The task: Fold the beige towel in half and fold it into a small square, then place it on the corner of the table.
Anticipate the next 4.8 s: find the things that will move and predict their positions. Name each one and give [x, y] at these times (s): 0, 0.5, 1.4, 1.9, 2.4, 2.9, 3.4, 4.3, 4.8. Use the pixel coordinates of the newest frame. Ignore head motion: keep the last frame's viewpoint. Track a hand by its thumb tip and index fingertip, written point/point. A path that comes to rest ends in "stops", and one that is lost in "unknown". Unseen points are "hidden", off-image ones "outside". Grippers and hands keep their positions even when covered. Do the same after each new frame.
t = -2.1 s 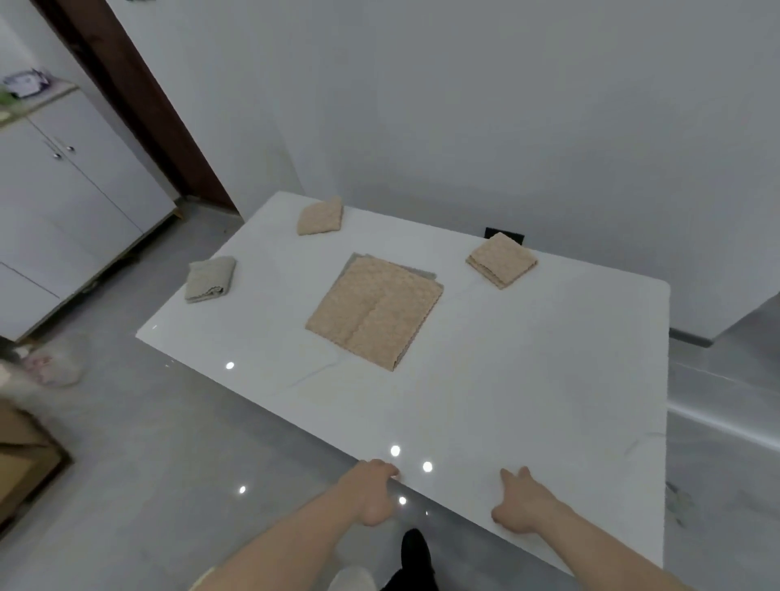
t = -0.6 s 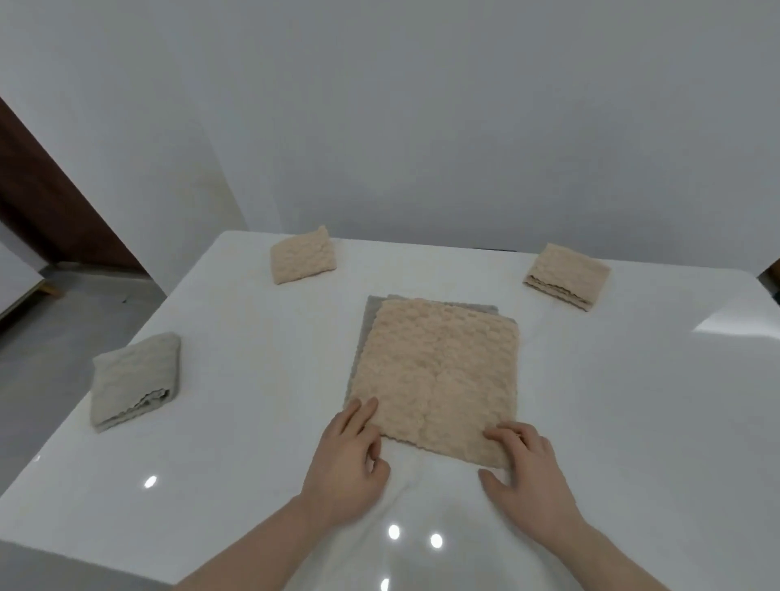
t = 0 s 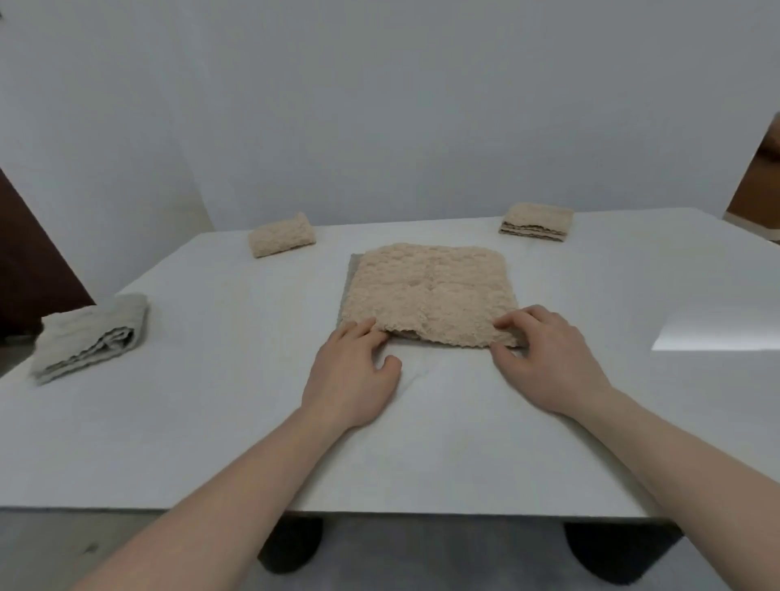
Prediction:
beige textured towel: [429, 292] [426, 302] [427, 301] [434, 298] [444, 314] [464, 316] [485, 418] [459, 357] [468, 391]
left hand: [390, 353]/[393, 336] [365, 349]/[377, 349] [365, 347]/[364, 345] [364, 339]/[369, 341] [357, 335]/[358, 340] [287, 117]/[230, 217] [334, 274]/[322, 327] [342, 262]/[350, 281] [352, 363]/[366, 371]
right hand: [495, 346]/[495, 328] [510, 357]/[497, 338] [513, 340]/[510, 348] [542, 327]/[530, 330] [574, 348]/[554, 361] [772, 138]/[722, 187] [666, 258]/[650, 299] [596, 251]/[573, 255] [629, 346]/[605, 357]

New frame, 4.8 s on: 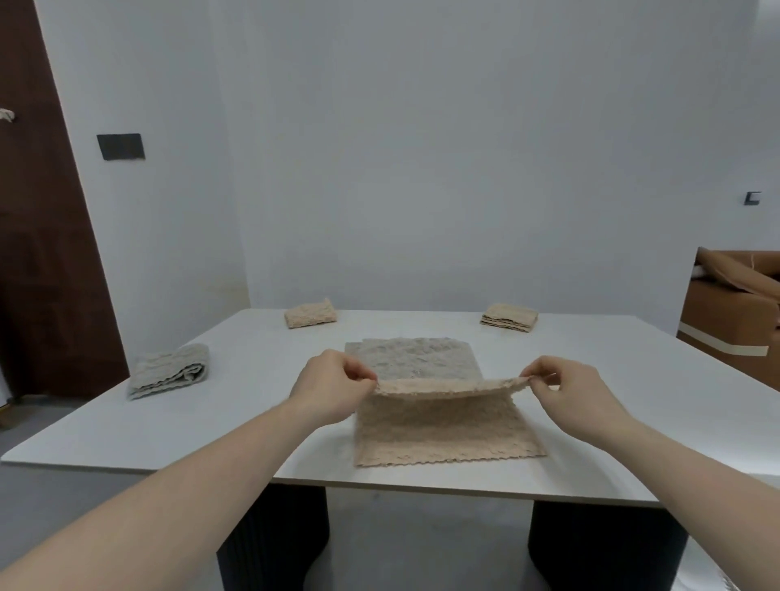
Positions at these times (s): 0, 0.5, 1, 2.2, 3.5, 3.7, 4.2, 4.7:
beige textured towel: [444, 417] [447, 423] [449, 427] [461, 426] [428, 423] [412, 425] [409, 427] [400, 425]
left hand: [369, 378]/[377, 383] [375, 428]/[379, 432] [382, 435]/[374, 440] [484, 435]/[466, 394] [375, 409]/[368, 384] [368, 405]/[372, 395] [386, 411]/[375, 416] [358, 401]/[357, 413]
right hand: [537, 379]/[522, 383] [541, 437]/[528, 439] [534, 437]/[538, 452] [499, 400]/[507, 388] [465, 354]/[471, 354] [422, 364]/[427, 358] [434, 396]/[435, 390] [426, 414]/[421, 392]

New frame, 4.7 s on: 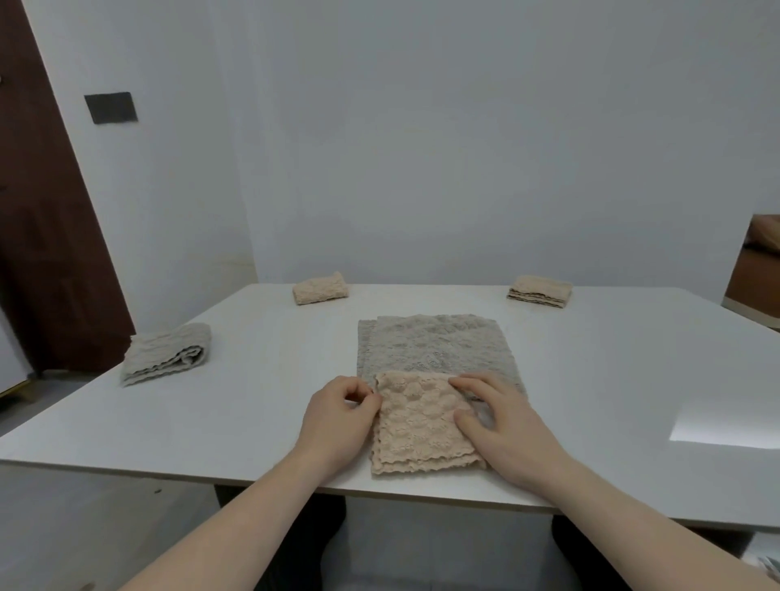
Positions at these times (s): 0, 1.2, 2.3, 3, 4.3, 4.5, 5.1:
beige textured towel: [424, 422] [430, 425] [430, 420] [423, 423] [437, 419] [458, 376] [633, 322]
left hand: [374, 393]/[374, 406] [415, 419]/[405, 379] [393, 409]/[388, 376] [391, 404]/[374, 411] [397, 394]/[399, 383] [412, 350]/[408, 335] [597, 314]/[620, 289]
right hand: [456, 410]/[449, 382] [456, 418]/[441, 388] [483, 411]/[471, 391] [461, 420]/[459, 385] [467, 403]/[452, 379] [505, 349]/[480, 316] [692, 289]/[656, 262]

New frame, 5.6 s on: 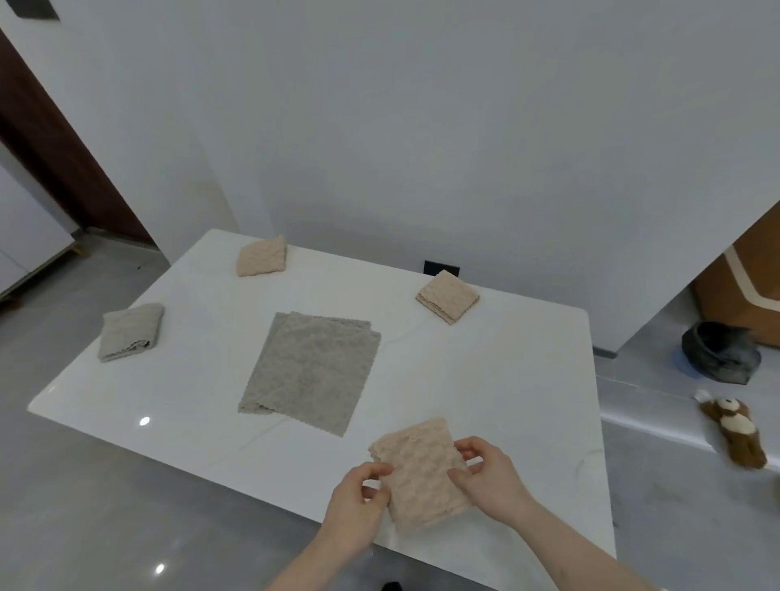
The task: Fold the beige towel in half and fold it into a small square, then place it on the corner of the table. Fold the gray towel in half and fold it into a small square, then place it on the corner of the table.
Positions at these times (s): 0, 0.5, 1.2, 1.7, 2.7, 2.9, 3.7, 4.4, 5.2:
beige textured towel: [423, 473] [475, 471] [563, 444] [562, 432] [564, 422] stops
left hand: [384, 487]/[393, 470] [443, 482]/[448, 463] [566, 468]/[553, 445] [583, 476]/[551, 441] [488, 534]/[474, 502] [427, 552]/[420, 525] outside/[308, 551] [232, 457]/[250, 431] [265, 418]/[273, 392]
right hand: [450, 474]/[447, 455] [508, 466]/[501, 448] [603, 433]/[589, 417] [611, 445]/[579, 409] [555, 486]/[537, 453] [518, 521]/[506, 478] [461, 574]/[447, 521] [334, 472]/[345, 439] [322, 425]/[322, 413]

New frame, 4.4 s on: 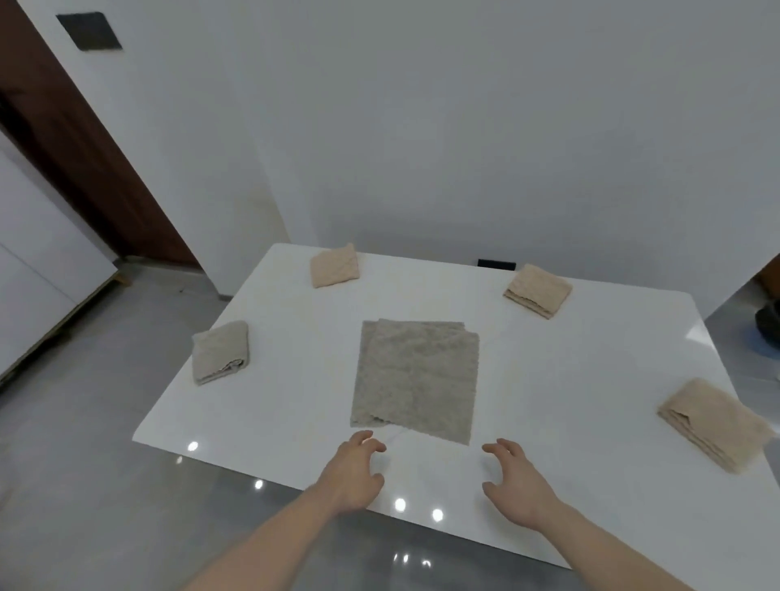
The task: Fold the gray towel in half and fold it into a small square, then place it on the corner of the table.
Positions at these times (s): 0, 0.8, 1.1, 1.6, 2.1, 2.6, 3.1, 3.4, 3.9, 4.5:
gray textured towel: [419, 377] [420, 381] [419, 377] [418, 377] [417, 382] [420, 386] [423, 392] [421, 378] [420, 383] [419, 414]
left hand: [377, 475]/[383, 446] [383, 431]/[385, 403] [370, 423]/[374, 412] [358, 412]/[365, 410] [353, 415]/[357, 412] [362, 418]/[358, 398] [386, 438]/[378, 405] [368, 422]/[355, 388] [361, 427]/[354, 397] [332, 435]/[333, 412]
right hand: [489, 484]/[486, 447] [443, 435]/[442, 422] [450, 435]/[449, 423] [452, 432]/[450, 434] [464, 435]/[460, 434] [459, 437]/[453, 430] [440, 442]/[441, 436] [462, 432]/[453, 424] [464, 438]/[456, 430] [494, 471]/[481, 461]

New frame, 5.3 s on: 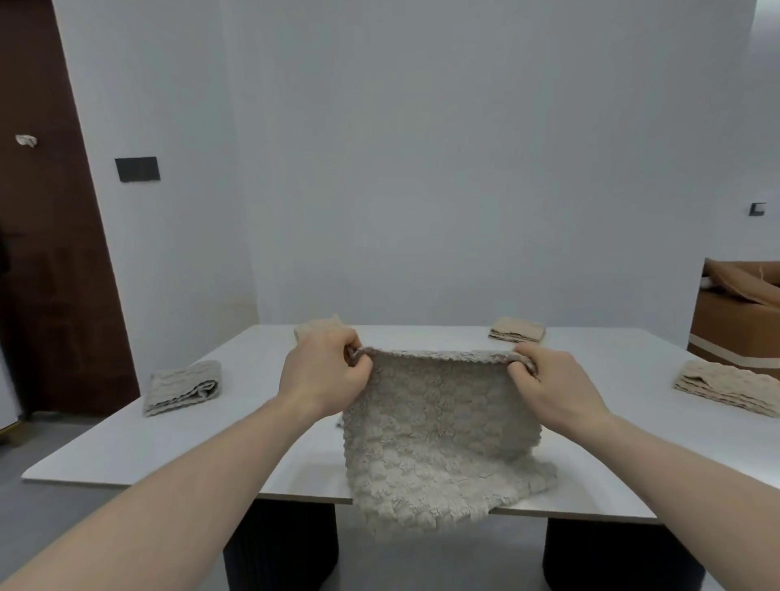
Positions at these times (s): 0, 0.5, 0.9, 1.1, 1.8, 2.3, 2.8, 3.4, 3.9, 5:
gray textured towel: [441, 433] [453, 407] [469, 422] [459, 431] [460, 438] [457, 456] [456, 462] [468, 462] [464, 440] [466, 439]
left hand: [362, 353]/[353, 363] [353, 320]/[338, 338] [373, 316]/[358, 329] [379, 335]/[369, 345] [387, 375]/[390, 375] [372, 453]/[380, 459] [377, 463]/[381, 463] [439, 455]/[428, 420] [436, 432]/[422, 403] [446, 438]/[432, 405]
right hand: [518, 363]/[527, 380] [539, 306]/[566, 336] [547, 308]/[567, 334] [534, 334]/[540, 355] [535, 389]/[527, 389] [557, 475]/[546, 476] [555, 492]/[548, 495] [511, 450]/[516, 421] [501, 428]/[508, 402] [501, 429]/[517, 401]

